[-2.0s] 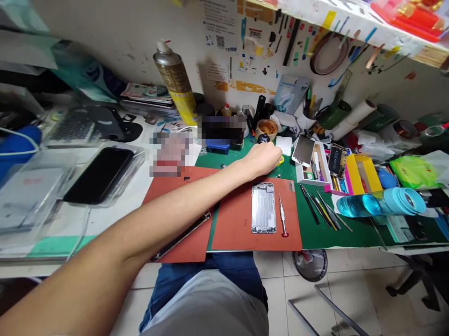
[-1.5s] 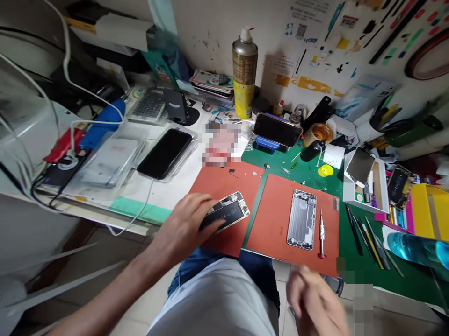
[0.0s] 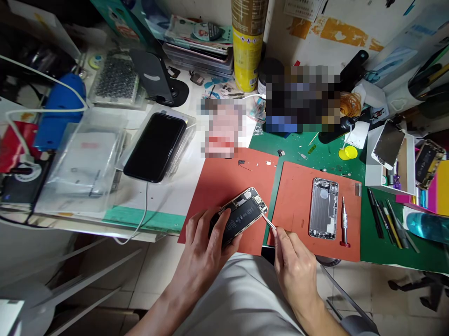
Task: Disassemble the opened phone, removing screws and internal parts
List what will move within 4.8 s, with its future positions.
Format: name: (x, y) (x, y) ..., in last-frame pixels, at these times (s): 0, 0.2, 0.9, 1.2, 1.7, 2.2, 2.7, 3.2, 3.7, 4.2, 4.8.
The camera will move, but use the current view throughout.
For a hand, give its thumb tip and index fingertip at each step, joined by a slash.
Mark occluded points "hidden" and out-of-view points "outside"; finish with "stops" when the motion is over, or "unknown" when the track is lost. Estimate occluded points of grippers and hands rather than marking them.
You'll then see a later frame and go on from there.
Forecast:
metal tweezers: (271, 224) (271, 224) (304, 201) (313, 176) (310, 186) (268, 219) stops
right hand: (279, 238)/(276, 229) (280, 239)/(275, 231) (309, 216)/(306, 206) (323, 194)/(317, 178) (320, 202)/(317, 189) (279, 232)/(274, 224) stops

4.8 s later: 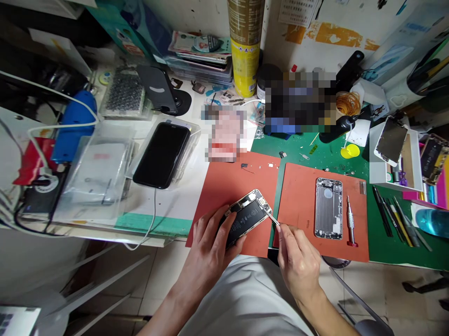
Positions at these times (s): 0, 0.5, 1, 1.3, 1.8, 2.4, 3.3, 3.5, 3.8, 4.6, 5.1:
left hand: (237, 234)/(238, 214) (237, 234)/(238, 214) (238, 233)/(238, 214) (238, 233)/(238, 213) (238, 234)/(238, 213) (238, 234)/(239, 215) (238, 232)/(247, 219) (238, 231)/(251, 217) stops
right hand: (286, 235)/(279, 226) (285, 236)/(278, 226) (282, 234)/(277, 225) (282, 233)/(277, 225) (281, 235)/(277, 227) (281, 233)/(275, 225) (279, 233)/(275, 225) (280, 233)/(274, 228) (277, 230)/(273, 231) stops

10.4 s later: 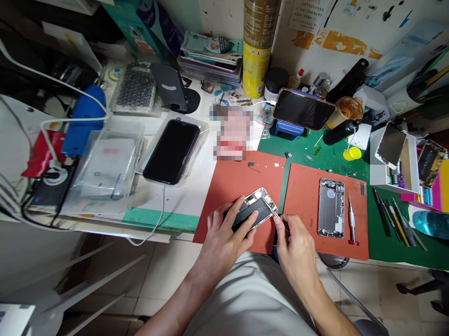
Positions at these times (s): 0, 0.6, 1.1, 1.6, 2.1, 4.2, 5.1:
metal tweezers: (275, 214) (275, 217) (276, 217) (276, 234) (295, 258) (302, 229) (278, 217)
left hand: (249, 226)/(257, 214) (251, 225)/(258, 213) (252, 224)/(258, 213) (265, 238)/(268, 230) (294, 244)/(289, 252) (269, 270)/(287, 253) (241, 230)/(248, 218)
right hand: (279, 219)/(278, 223) (275, 221)/(272, 230) (278, 223)/(273, 228) (279, 249)/(270, 248) (303, 268)/(286, 270) (306, 244)/(300, 232) (287, 230)/(280, 220)

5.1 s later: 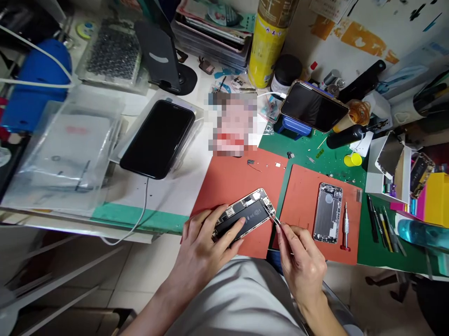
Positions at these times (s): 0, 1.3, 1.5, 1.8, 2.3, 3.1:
metal tweezers: (276, 221) (274, 221) (274, 220) (274, 220) (292, 211) (299, 219)
right hand: (284, 235)/(279, 225) (279, 231)/(275, 224) (279, 230)/(275, 224) (279, 230)/(275, 224) (294, 224)/(297, 219) (275, 210)/(269, 213)

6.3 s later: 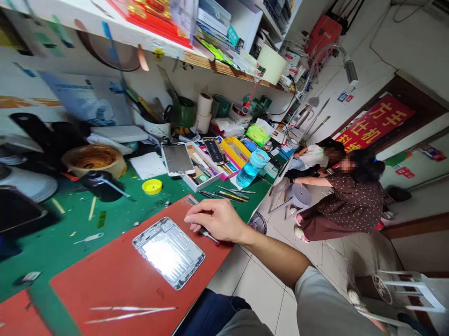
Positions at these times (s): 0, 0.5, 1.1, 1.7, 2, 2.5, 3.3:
metal tweezers: (132, 314) (132, 314) (132, 314) (115, 326) outside outside outside
right hand: (185, 218)/(187, 222) (155, 183)/(142, 187) (149, 195)/(162, 200) outside/(126, 331) outside outside outside

